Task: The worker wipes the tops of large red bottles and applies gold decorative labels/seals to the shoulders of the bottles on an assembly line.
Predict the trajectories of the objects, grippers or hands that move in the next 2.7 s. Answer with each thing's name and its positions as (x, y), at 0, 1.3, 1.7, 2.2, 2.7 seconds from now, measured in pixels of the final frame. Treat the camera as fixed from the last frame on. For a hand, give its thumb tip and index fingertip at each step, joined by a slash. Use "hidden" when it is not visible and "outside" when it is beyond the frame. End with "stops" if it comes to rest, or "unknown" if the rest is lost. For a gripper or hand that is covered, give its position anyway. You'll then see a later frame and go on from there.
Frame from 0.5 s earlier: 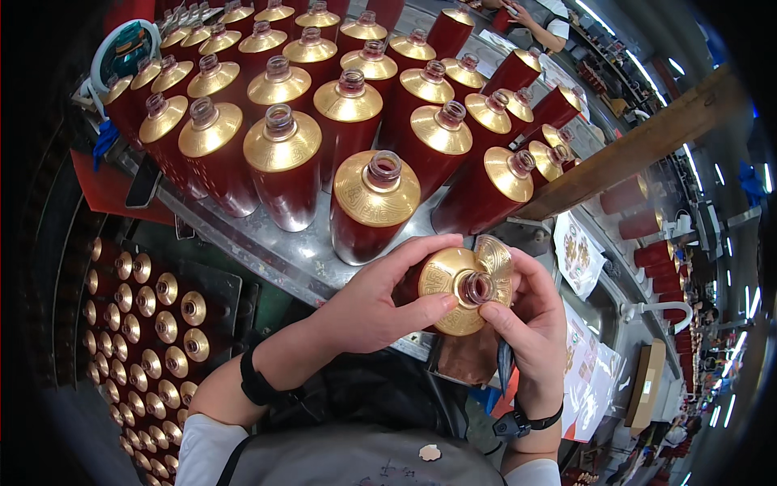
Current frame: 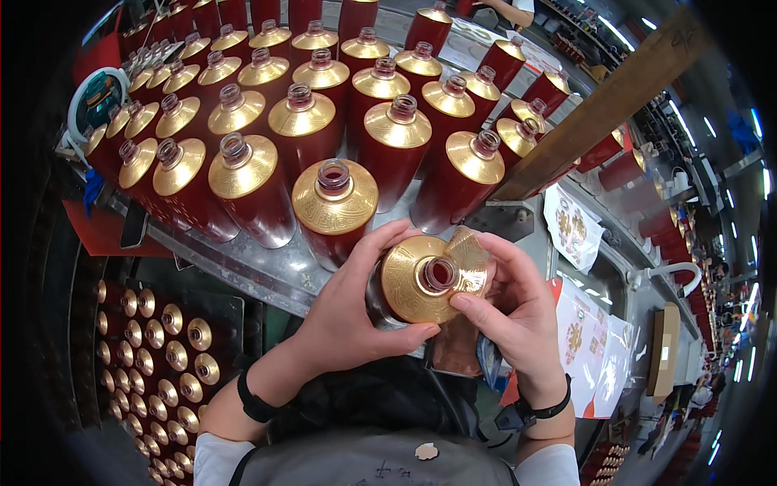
curved gold decorative label: (470, 261) (470, 260) (465, 262) (457, 277) (458, 275)
left hand: (432, 332)/(405, 226) (447, 313)/(416, 228) (445, 329)/(417, 232) (420, 335)/(415, 233) (421, 324)/(405, 235)
right hand: (455, 303)/(469, 238) (461, 294)/(467, 258) (455, 292)/(459, 260) (448, 307)/(453, 281) (447, 307)/(457, 271)

